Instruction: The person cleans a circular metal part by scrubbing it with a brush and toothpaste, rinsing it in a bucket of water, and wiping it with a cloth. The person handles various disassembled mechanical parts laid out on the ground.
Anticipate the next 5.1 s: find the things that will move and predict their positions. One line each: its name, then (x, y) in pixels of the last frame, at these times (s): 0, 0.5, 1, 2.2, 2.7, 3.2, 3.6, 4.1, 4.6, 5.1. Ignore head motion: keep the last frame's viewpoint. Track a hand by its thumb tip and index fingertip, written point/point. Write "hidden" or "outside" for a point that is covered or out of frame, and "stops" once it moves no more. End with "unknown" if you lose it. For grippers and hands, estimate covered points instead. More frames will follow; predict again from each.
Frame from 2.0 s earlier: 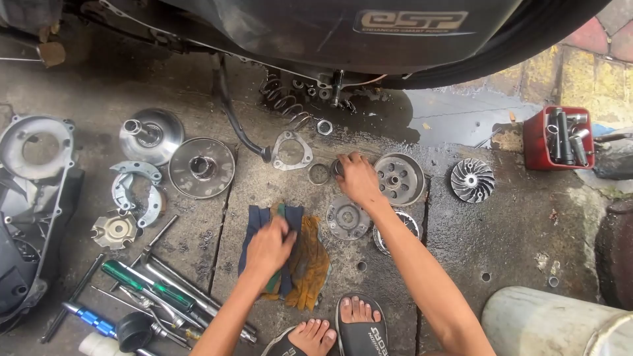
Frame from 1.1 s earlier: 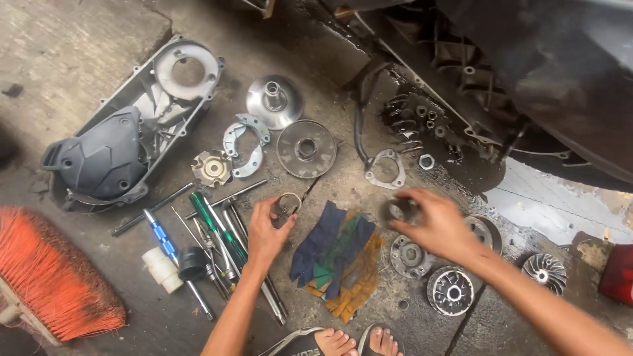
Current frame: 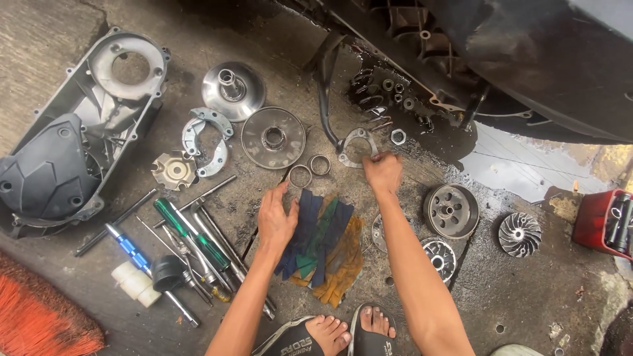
triangular metal ring plate: (358, 149) (354, 183) (278, 200) (272, 195) (270, 195) (272, 197) (273, 174) (274, 65) (278, 63) (297, 66)
round metal clutch plate with studs: (381, 232) (381, 232) (381, 232) (381, 232) (381, 232) (381, 232) (381, 232) (381, 232) (381, 232) (400, 215)
left hand: (293, 203)/(287, 184) (294, 212)/(294, 204) (259, 211)/(259, 207) (275, 213)/(248, 186) (272, 214)/(253, 184) (273, 207)/(254, 183) (254, 157)/(257, 151) (261, 76)/(256, 75) (263, 71)/(251, 69) (345, 231)/(350, 223)
right hand: (368, 161)/(375, 159) (370, 195)/(373, 187) (303, 205)/(302, 191) (373, 232)/(421, 215) (371, 231)/(415, 215) (371, 216)/(407, 202) (290, 177)/(292, 182) (378, 200)/(376, 194) (374, 223)/(418, 209) (375, 221)/(428, 209)

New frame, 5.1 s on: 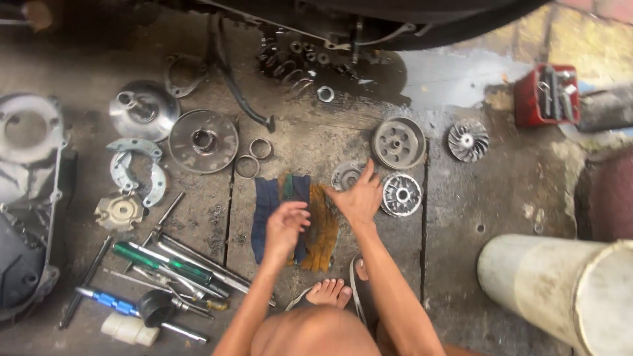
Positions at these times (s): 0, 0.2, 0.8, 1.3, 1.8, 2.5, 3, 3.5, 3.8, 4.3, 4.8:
round metal clutch plate with studs: (349, 179) (350, 180) (313, 187) (322, 191) (325, 191) (320, 173) stops
worn brown paintbrush: hidden hidden hidden (523, 282) (532, 283) (546, 284) (591, 306) (557, 272) (525, 259) (547, 256) (547, 262)
left hand: (301, 213)/(303, 204) (318, 196)/(322, 195) (308, 164)/(325, 172) (314, 174)/(316, 179) (324, 186)/(316, 177) (497, 265)/(521, 205) unknown
right hand: (328, 193)/(372, 163) (332, 196)/(372, 162) (606, 294)/(625, 250) (585, 298)/(580, 297) (494, 282)/(497, 279) (546, 305)/(535, 272) (566, 310)/(575, 292) (552, 265)/(548, 257) (520, 267)/(520, 266) (540, 261)/(532, 261) (537, 266)/(533, 261)

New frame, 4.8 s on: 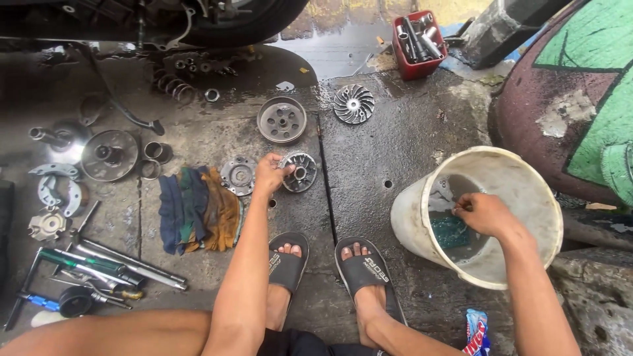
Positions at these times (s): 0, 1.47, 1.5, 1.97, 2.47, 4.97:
small dark metal pieces: hidden (239, 70) (241, 67) (361, 107) (381, 119) outside
worn brown paintbrush: (463, 206) hidden hidden (450, 177) stops
left hand: (292, 169)/(281, 161) (236, 63)/(233, 59) (237, 59)/(233, 56) (361, 99)/(359, 91) (382, 122)/(390, 104) (336, 305)/(332, 289)
right hand: (460, 214)/(460, 210) (491, 219)/(497, 206) (496, 212)/(504, 197) (380, 114)/(386, 100) (391, 113)/(379, 111) outside

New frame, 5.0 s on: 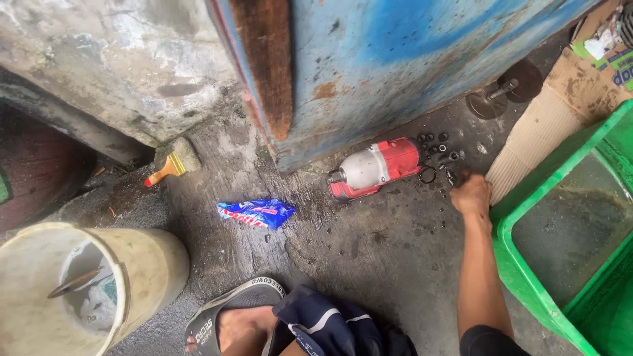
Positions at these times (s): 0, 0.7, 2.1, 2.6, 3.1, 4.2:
worn brown paintbrush: (75, 284) (75, 284) hidden hidden hidden (115, 228)
left hand: (253, 350)/(243, 349) outside outside outside outside outside
right hand: (459, 193)/(459, 181) (109, 228)/(92, 226) (195, 226)/(200, 224) (171, 237)/(176, 237) (153, 196)/(146, 202) (128, 225)/(135, 221)

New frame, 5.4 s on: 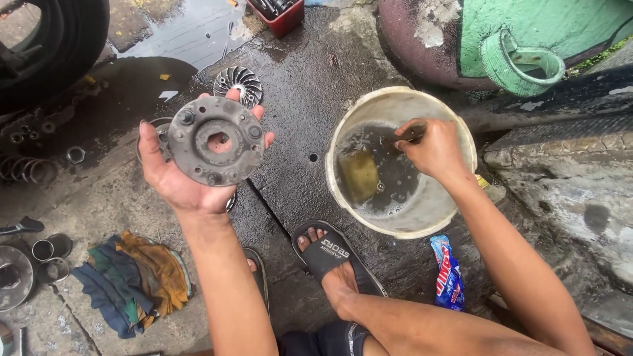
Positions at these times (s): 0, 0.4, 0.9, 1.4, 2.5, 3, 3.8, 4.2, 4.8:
round metal clutch plate with studs: (217, 141) (215, 145) (218, 145) (229, 142) (187, 154) (221, 162) (196, 173) (236, 153) (290, 131)
worn brown paintbrush: (408, 136) (390, 138) (392, 141) (375, 129) (348, 169) stops
yellow and green sponge: (359, 175) (359, 175) (359, 175) (359, 175) (359, 175) (367, 201) (379, 201) (412, 161) (276, 120)
left hand: (147, 130)/(206, 95) (146, 135)/(205, 96) (146, 135)/(205, 97) (157, 130)/(215, 91) (120, 153)/(168, 105) (175, 149)/(205, 115) (149, 167)/(178, 128) (196, 140)/(226, 103) (266, 109)/(289, 98)
right hand: (403, 145)/(400, 136) (393, 140)/(388, 136) (399, 139)/(394, 134) (382, 149)/(388, 155) (357, 57)/(356, 69) (356, 198)/(362, 178) (370, 204)/(367, 190) (417, 173)/(380, 139) (247, 109)/(250, 94)

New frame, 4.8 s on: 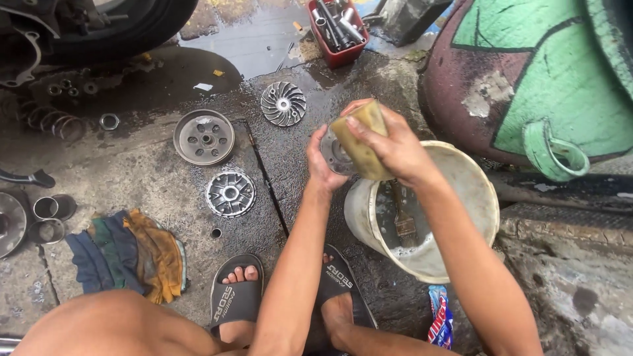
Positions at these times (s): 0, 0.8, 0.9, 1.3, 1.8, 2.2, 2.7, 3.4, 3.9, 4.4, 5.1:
round metal clutch plate with studs: (341, 150) (354, 156) (350, 159) (343, 164) (344, 163) (348, 154) (351, 142) (361, 145) (470, 148) (450, 164) (449, 168)
yellow and green sponge: (364, 140) (362, 112) (360, 114) (353, 118) (359, 122) (380, 116) (457, 126) (437, 186) (437, 186) (437, 186) hidden
blue and red soap paste packet: (440, 316) (440, 316) (440, 316) (440, 316) (440, 316) (440, 316) (440, 316) (440, 316) (440, 316) (479, 303) (501, 205)
left hand: (323, 125)/(344, 121) (335, 140)/(347, 144) (338, 147)/(346, 150) (348, 154)/(349, 155) (344, 153)/(347, 154) (328, 131)/(341, 140) (329, 125)/(357, 122) (348, 121)/(381, 109) (483, 120)/(493, 121) (458, 133)/(472, 131) (431, 122)/(476, 129)
right hand: (343, 124)/(342, 111) (342, 115)/(343, 117) (342, 116)/(343, 119) (334, 118)/(337, 128) (337, 111)/(353, 143) (358, 110)/(365, 132) (449, 107)/(439, 116) (483, 186)/(488, 166) (490, 313)/(494, 304) (492, 295)/(502, 275) (488, 207)/(498, 186)

